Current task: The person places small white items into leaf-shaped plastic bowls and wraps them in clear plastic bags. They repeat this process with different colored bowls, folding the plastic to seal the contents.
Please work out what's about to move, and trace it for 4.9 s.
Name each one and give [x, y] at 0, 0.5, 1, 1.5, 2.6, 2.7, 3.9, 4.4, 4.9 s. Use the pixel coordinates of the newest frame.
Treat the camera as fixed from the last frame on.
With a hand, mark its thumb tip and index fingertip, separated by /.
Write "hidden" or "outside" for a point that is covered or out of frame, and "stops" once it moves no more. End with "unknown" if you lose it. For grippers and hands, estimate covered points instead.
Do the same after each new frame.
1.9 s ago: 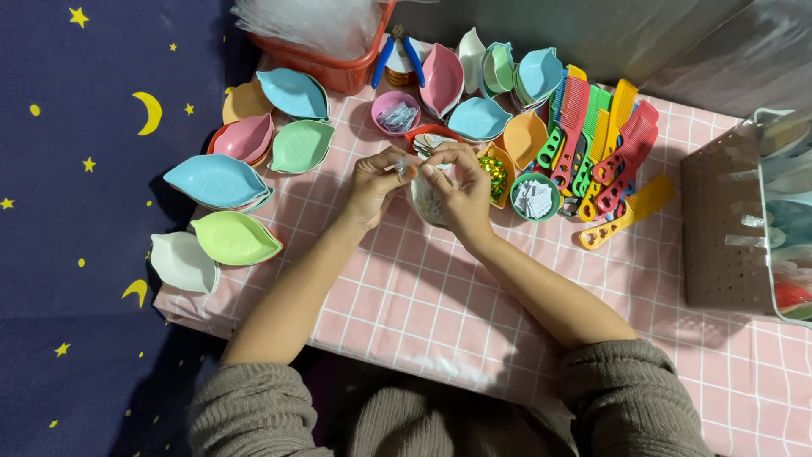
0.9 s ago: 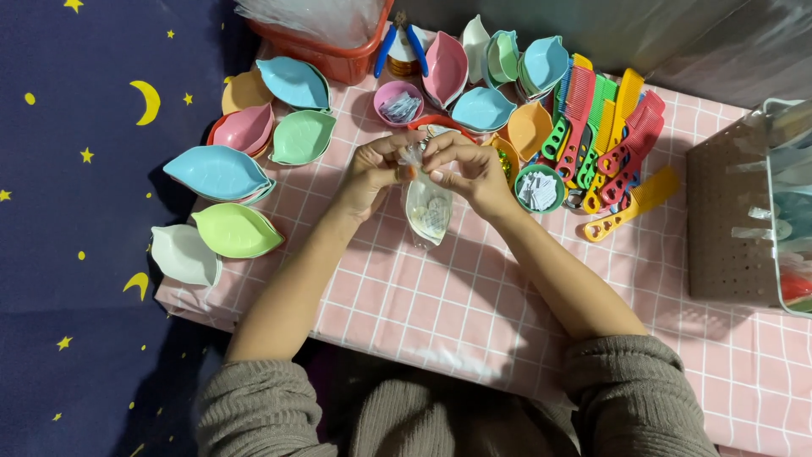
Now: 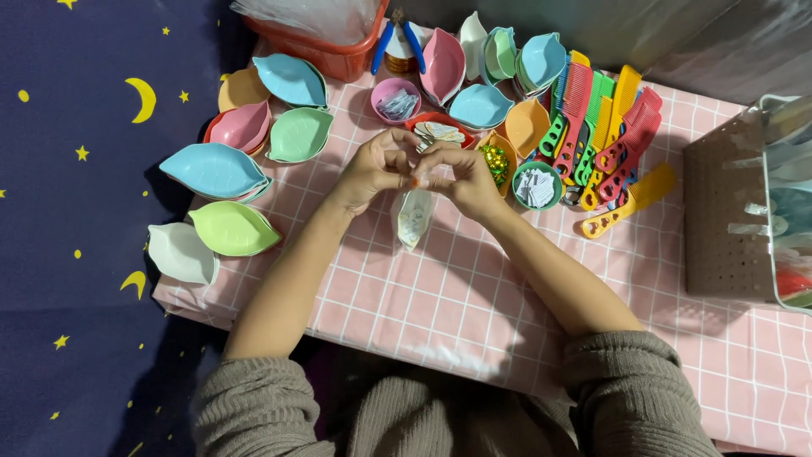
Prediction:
white leaf-shaped bowl in clear bag: [415, 215] [417, 194] [421, 196] [426, 199] [424, 200] [426, 201] hidden hidden hidden
left hand: [422, 184]/[419, 140] [426, 155]/[415, 133] [421, 154]/[420, 152] [421, 162]/[414, 157] [420, 170]/[422, 165] [421, 171]/[423, 167] [435, 172]/[434, 174] [443, 170]/[438, 169] [439, 163]/[432, 164]
right hand: [413, 184]/[413, 173] [424, 155]/[428, 151] [425, 152]/[428, 147] [420, 153]/[424, 149] [423, 154]/[426, 152] [423, 153]/[425, 151] [432, 160]/[432, 151] [432, 156]/[434, 141] [435, 145]/[435, 136]

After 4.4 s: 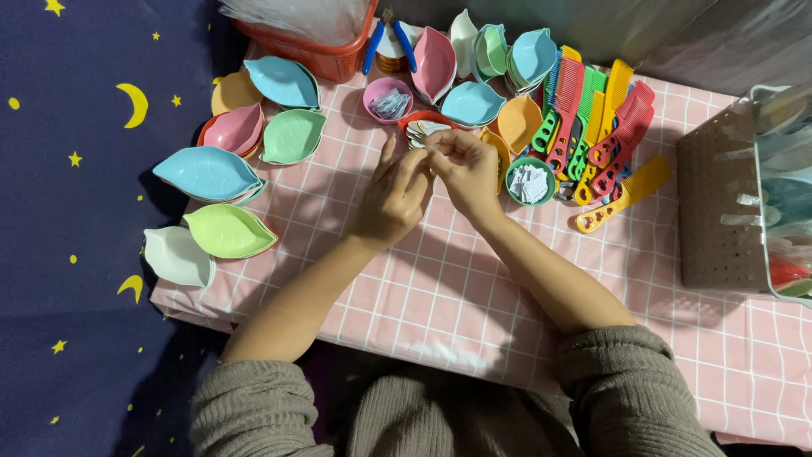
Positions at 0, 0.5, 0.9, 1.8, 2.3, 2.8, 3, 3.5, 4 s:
white leaf-shaped bowl in clear bag: hidden hidden hidden [427, 207] [422, 208] [422, 216] [417, 212] [408, 193] [411, 200]
left hand: [434, 169]/[429, 168] [429, 161]/[422, 162] [429, 160]/[427, 156] [432, 172]/[408, 152] [429, 172]/[411, 149] [426, 170]/[409, 148] [426, 169]/[411, 147] [404, 144]/[400, 146] [399, 145]/[396, 146]
right hand: [424, 154]/[425, 140] [425, 143]/[425, 135] [427, 141]/[426, 132] [423, 139]/[420, 135] [422, 159]/[414, 141] [425, 156]/[419, 132] [424, 154]/[417, 133] [410, 159]/[409, 147] [405, 155]/[406, 153]

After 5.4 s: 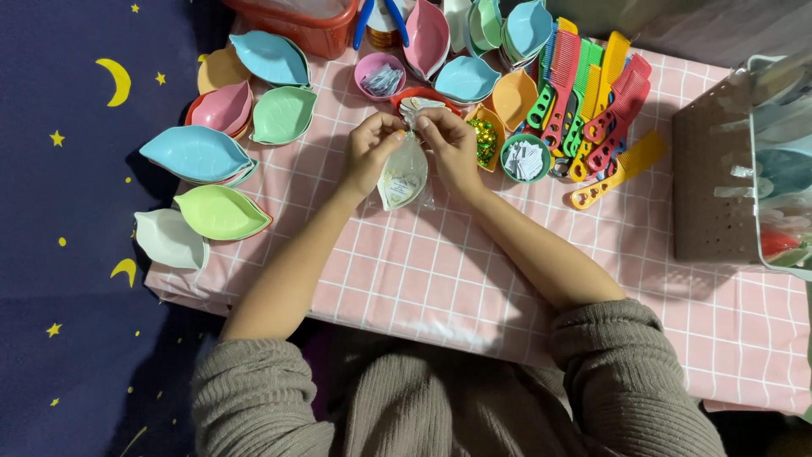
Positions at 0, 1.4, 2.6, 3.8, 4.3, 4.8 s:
white leaf-shaped bowl in clear bag: [402, 175] [397, 168] [400, 173] outside outside outside
left hand: [404, 132]/[406, 126] [400, 120]/[403, 121] [378, 112]/[401, 112] [396, 130]/[410, 139] stops
right hand: [419, 117]/[413, 117] [422, 122]/[421, 114] [413, 131]/[405, 123] outside outside outside

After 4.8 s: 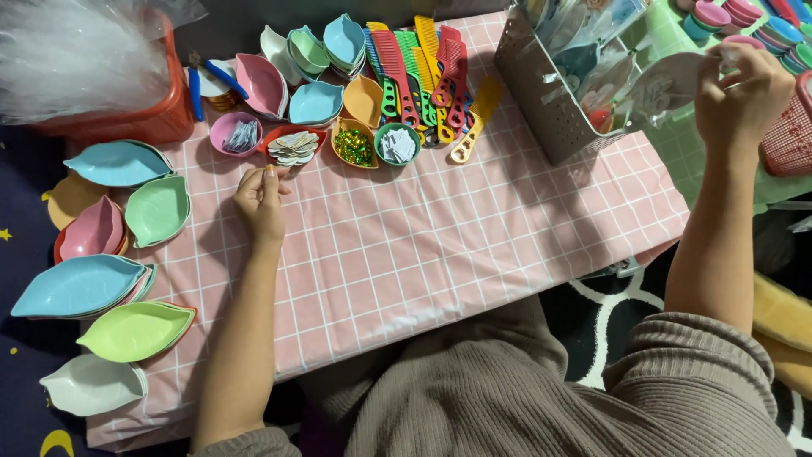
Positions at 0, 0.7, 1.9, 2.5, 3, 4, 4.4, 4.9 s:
white leaf-shaped bowl in clear bag: [664, 89] [624, 112] stops
clear plastic bag: hidden hidden hidden hidden [190, 132] [295, 230] [310, 260] [304, 261]
left hand: [268, 169]/[285, 170] [267, 171]/[286, 182] [204, 150]/[197, 142] [61, 110]/[72, 111] [126, 121]/[134, 115] [270, 197]/[257, 198] [279, 211]/[268, 232] [153, 214]/[137, 199]
right hand: [710, 50]/[704, 49] [678, 36]/[669, 36] [348, 251]/[329, 225] [351, 250]/[330, 224] [351, 250]/[328, 223] [295, 198]/[293, 188] [300, 193]/[316, 209] [297, 204]/[312, 215]

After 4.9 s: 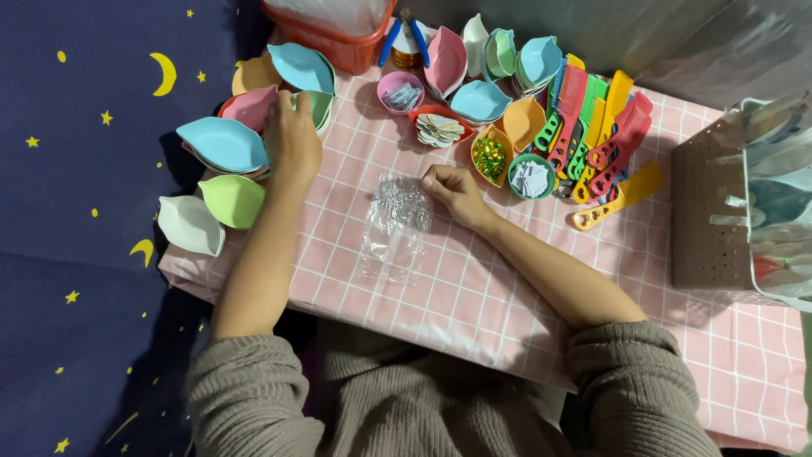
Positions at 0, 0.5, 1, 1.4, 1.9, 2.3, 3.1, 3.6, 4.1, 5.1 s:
clear plastic bag: [395, 228] [396, 231] [398, 236] [396, 233] [425, 227] [422, 216] [414, 196] [407, 207] [419, 225] [407, 217]
mint green leaf-shaped bowl: [315, 109] [319, 127] [368, 134] [402, 153] [403, 174] [414, 168] [435, 143] [422, 156] [439, 181] [421, 173]
left hand: [307, 121]/[303, 103] [282, 114]/[296, 102] [337, 114]/[371, 99] [395, 134]/[414, 118] [406, 153]/[422, 142] [408, 128]/[409, 110] [421, 167]/[426, 153] [413, 163]/[420, 148] [429, 189]/[438, 162] [414, 183]/[424, 157]
right hand: [420, 179]/[425, 195] [420, 183]/[429, 198] [417, 189]/[426, 203] [412, 189]/[418, 196] [420, 176]/[428, 174] [431, 166]/[438, 165] [444, 160]/[459, 116] [479, 125]/[474, 112] [516, 139]/[510, 136] [438, 135]/[434, 128]

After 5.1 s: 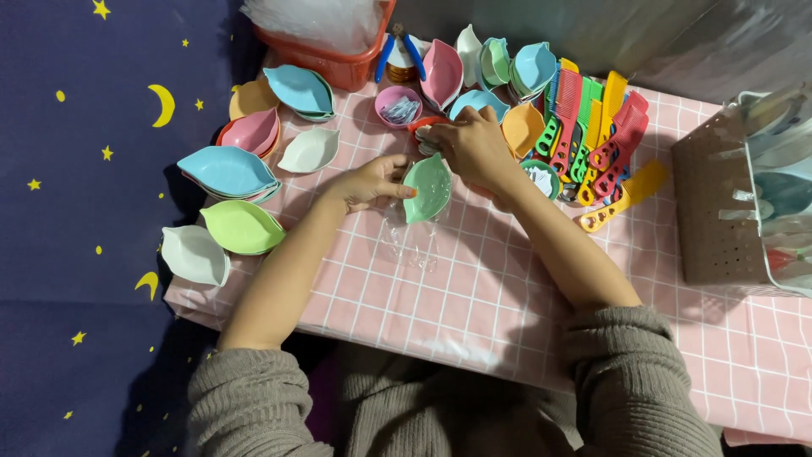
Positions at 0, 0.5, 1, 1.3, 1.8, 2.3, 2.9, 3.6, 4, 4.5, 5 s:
clear plastic bag: [414, 231] [412, 230] [415, 230] [415, 229] [416, 230] [422, 220] [428, 209] [427, 203] [428, 199] [428, 193] [427, 183]
mint green leaf-shaped bowl: [426, 188] [427, 188] [427, 186] [426, 185] [427, 186] [426, 182] [428, 170] [424, 162] [426, 179] [429, 199] [429, 191]
white heart-shaped label: hidden [447, 137] [478, 115] [465, 134] [444, 143] [428, 154] [427, 163] [425, 170] [426, 182] [430, 204] [428, 194]
left hand: [418, 197]/[426, 170] [419, 194]/[424, 171] [413, 194]/[424, 163] [414, 194]/[423, 163] [419, 197]/[425, 164] [421, 189]/[421, 156] [428, 179]/[421, 137] [420, 156]/[418, 131] [413, 149]/[410, 142] [416, 147]/[410, 145] [431, 151]/[435, 158]
right hand: [439, 147]/[434, 141] [446, 142]/[444, 128] [471, 112]/[484, 122] [448, 145]/[460, 140] [444, 142]/[435, 136] [433, 148]/[426, 146] [431, 142]/[429, 141] [429, 145]/[421, 115] [424, 151]/[422, 139] [423, 151]/[425, 150] [435, 139]/[435, 138]

